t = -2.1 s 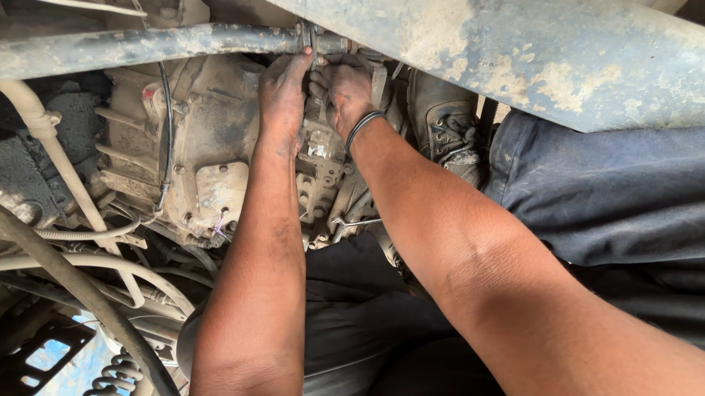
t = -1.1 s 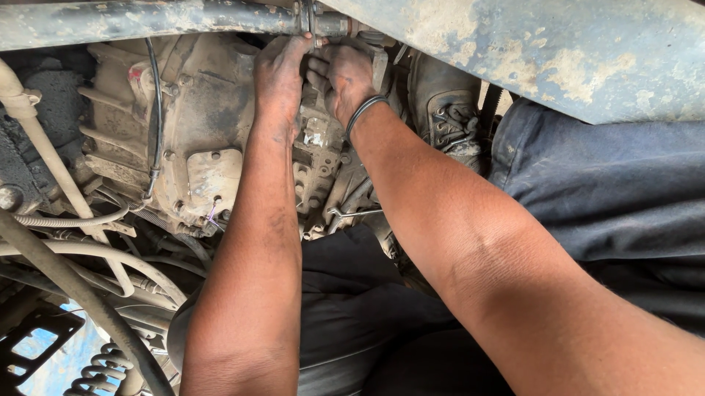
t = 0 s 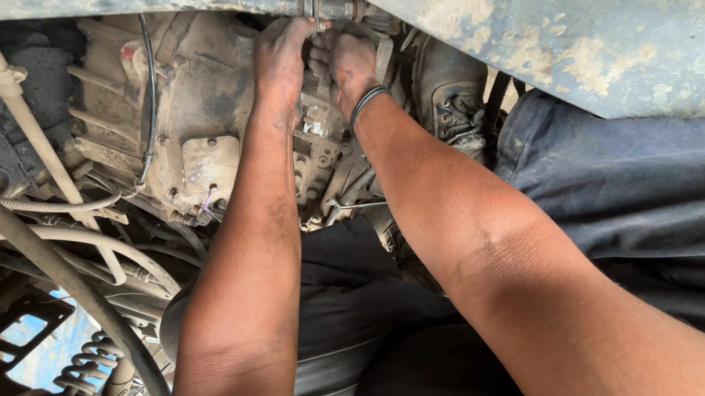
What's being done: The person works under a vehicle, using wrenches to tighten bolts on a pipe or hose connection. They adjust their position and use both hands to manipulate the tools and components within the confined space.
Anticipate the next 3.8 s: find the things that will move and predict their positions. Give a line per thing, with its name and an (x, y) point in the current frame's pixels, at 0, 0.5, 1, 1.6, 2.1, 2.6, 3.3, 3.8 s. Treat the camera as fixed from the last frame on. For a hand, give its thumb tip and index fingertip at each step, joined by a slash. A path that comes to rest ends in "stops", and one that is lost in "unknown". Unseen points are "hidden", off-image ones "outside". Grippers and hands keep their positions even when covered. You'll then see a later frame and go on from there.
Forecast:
left hand: (309, 24)/(321, 28) (305, 24)/(319, 27) (306, 25)/(320, 29) (302, 28)/(312, 37) (300, 29)/(308, 39) (296, 29)/(302, 42) (294, 31)/(304, 40) (296, 38)/(305, 47)
right hand: (328, 36)/(319, 31) (325, 30)/(317, 31) (325, 29)/(315, 35) (326, 35)/(313, 41) (328, 35)/(313, 37) (319, 42)/(309, 48) stops

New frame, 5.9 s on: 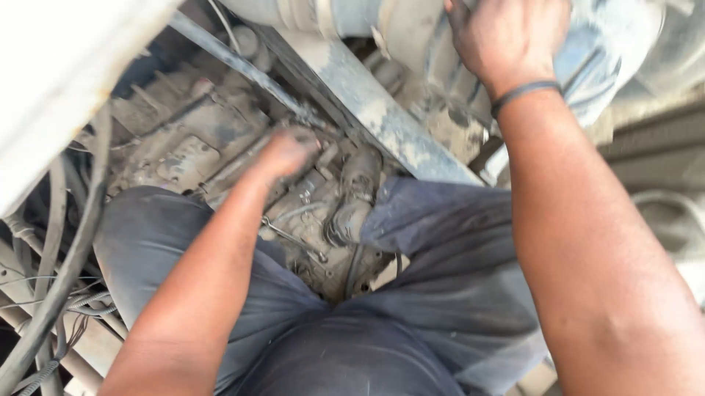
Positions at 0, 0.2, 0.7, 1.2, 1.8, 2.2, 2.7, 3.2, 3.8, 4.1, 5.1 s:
offset ring wrench: (293, 239) (293, 239) (293, 239) (309, 246) hidden hidden hidden (358, 183) (396, 101) (399, 92) (703, 14)
left hand: (317, 146)/(314, 142) (308, 167)/(301, 159) (280, 203)/(277, 198) (283, 202)/(281, 202) (335, 244)/(335, 237) (334, 255)/(338, 243) (336, 254)/(341, 243) (315, 161)/(316, 162) (295, 136)/(303, 142) (302, 188)/(295, 184) (272, 147)/(267, 152)
right hand: (452, 5)/outside outside outside outside outside (448, 36)/(463, 7) (402, 63)/(414, 46) (332, 211)/(344, 175) (372, 127)/(389, 117) (362, 118)/(388, 111) outside

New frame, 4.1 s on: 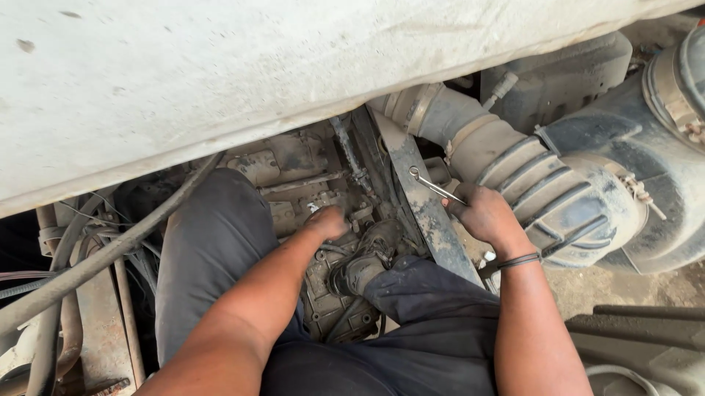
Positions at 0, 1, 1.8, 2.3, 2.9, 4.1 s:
offset ring wrench: (449, 196) (685, 256) hidden hidden (206, 223) (208, 219)
left hand: (343, 226)/(336, 220) (341, 186)/(333, 187) (267, 185)/(259, 182) (211, 277)/(205, 281) (198, 280)/(193, 280) (198, 277)/(191, 283)
right hand: (443, 201)/(457, 205) (670, 276)/(684, 291) unknown

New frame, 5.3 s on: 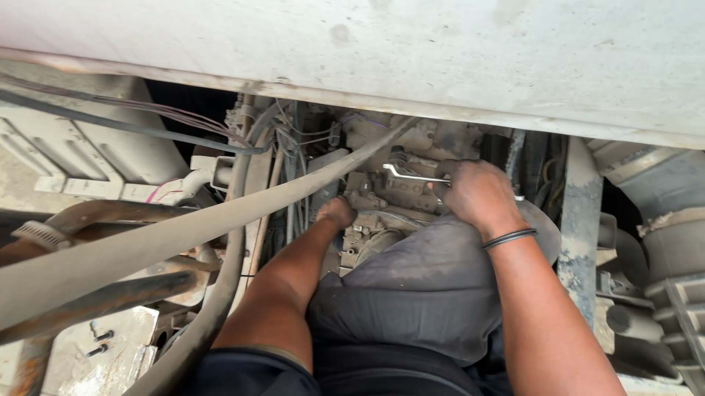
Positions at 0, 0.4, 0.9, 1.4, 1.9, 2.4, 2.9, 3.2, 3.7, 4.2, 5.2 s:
offset ring wrench: (447, 181) (447, 181) (434, 178) (451, 182) (469, 196) (479, 194) (458, 173) (444, 159) (440, 157) (453, 172) (481, 203)
left hand: (350, 209)/(344, 208) (319, 193)/(311, 197) (317, 200)/(308, 205) (319, 195)/(306, 201) (333, 182)/(318, 187) (338, 184)/(323, 193) (321, 190)/(317, 206) (327, 198)/(315, 207) (294, 226)/(301, 201) (323, 190)/(309, 202) (339, 191)/(320, 193)
right hand: (429, 185)/(440, 176) (432, 183)/(440, 170) (424, 178)/(431, 167) (463, 181)/(461, 180) (480, 192)/(475, 188) (496, 191)/(489, 182) (469, 170)/(466, 156) (432, 157)/(440, 140) (435, 160)/(432, 147) (432, 161)/(433, 147) (482, 207)/(487, 186)

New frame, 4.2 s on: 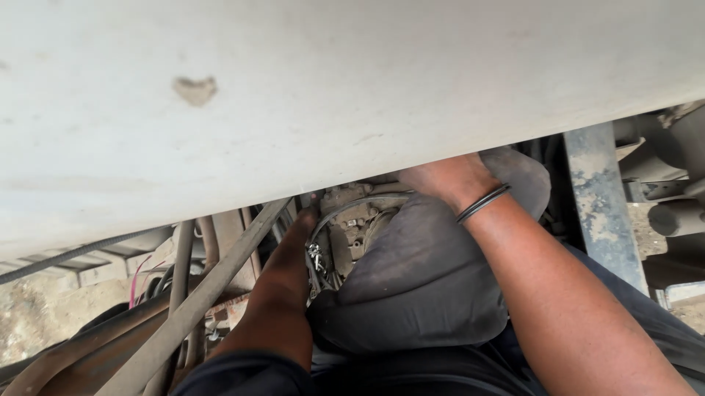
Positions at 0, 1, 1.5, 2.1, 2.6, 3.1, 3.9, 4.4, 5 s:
offset ring wrench: (424, 160) (465, 188) outside (676, 239) (626, 308) (570, 345) (557, 191) (496, 183) (469, 176)
open-end wrench: hidden hidden hidden (614, 219) (637, 270) (519, 256) (520, 131) (476, 132) (494, 139)
left hand: (319, 194)/(312, 209) (335, 190)/(318, 198) (382, 151)/(368, 151) (597, 196)/(604, 199) (657, 269)/(696, 249) (552, 245)/(555, 249) (505, 136)/(523, 119) (471, 137)/(471, 128) (491, 140)/(501, 132)
right hand: (399, 153)/(397, 136) (467, 193)/(466, 166) (690, 219)/(676, 231) (643, 244)/(642, 235) (595, 285)/(581, 281) (550, 319)/(537, 315) (536, 194)/(536, 191) (478, 201)/(477, 200) (466, 180)/(467, 181)

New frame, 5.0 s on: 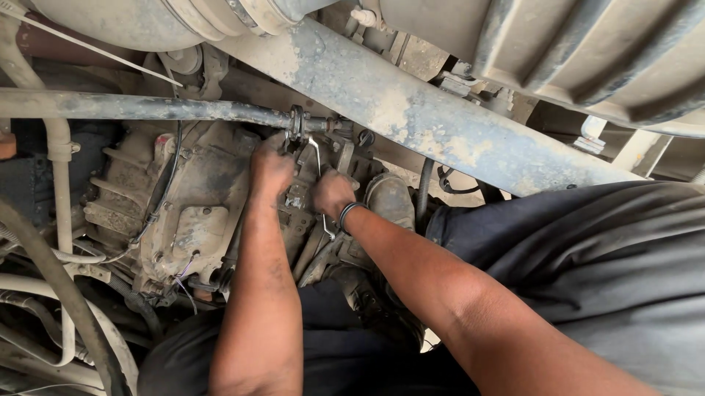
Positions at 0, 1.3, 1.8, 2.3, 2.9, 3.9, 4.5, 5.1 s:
offset ring wrench: (321, 185) (315, 181) (328, 180) (329, 201) (325, 184) (334, 188) (324, 194) (322, 190)
open-end wrench: (286, 148) (287, 149) (285, 156) (288, 151) (296, 164) (298, 160) (295, 156) (300, 164)
left hand: (284, 156)/(283, 134) (285, 170)/(280, 140) (285, 154)/(284, 139) (286, 150)/(285, 140) (296, 147)/(297, 143) (298, 148)/(298, 137) (297, 149)/(296, 142) (303, 148)/(299, 137)
right hand: (322, 193)/(326, 189) (318, 191)/(321, 173) (329, 179)/(326, 185) (314, 193)/(308, 200) (325, 200)/(333, 194) (332, 187)/(334, 186) (319, 161)/(318, 172) (321, 178)/(323, 179)

